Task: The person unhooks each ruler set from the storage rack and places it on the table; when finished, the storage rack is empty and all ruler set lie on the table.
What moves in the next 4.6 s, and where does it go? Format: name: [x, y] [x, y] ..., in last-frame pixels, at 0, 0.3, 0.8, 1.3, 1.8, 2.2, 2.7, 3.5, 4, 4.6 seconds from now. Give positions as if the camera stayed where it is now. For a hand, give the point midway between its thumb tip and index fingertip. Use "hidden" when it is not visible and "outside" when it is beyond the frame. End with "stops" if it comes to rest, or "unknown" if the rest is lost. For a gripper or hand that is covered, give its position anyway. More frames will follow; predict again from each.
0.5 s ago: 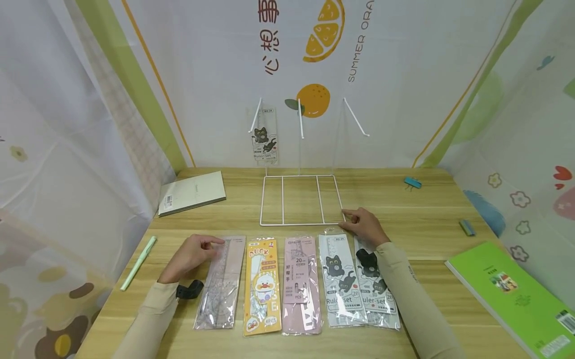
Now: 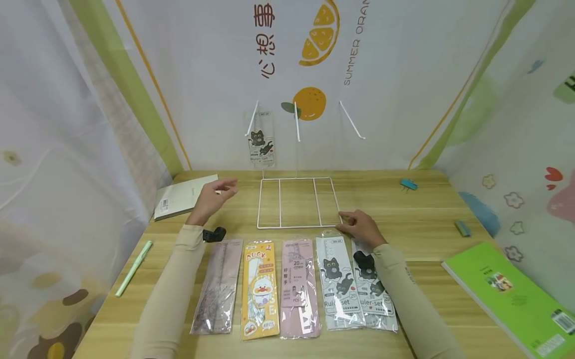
black cat ruler set packet: [261, 141] [261, 141] [261, 140] [262, 141] [259, 156] [252, 170] [247, 184] [223, 223] [177, 282] [179, 288]
left hand: [236, 185] [238, 152] [249, 133] [254, 131] [248, 136] [243, 148] [238, 162] [215, 196] [184, 249] [182, 259]

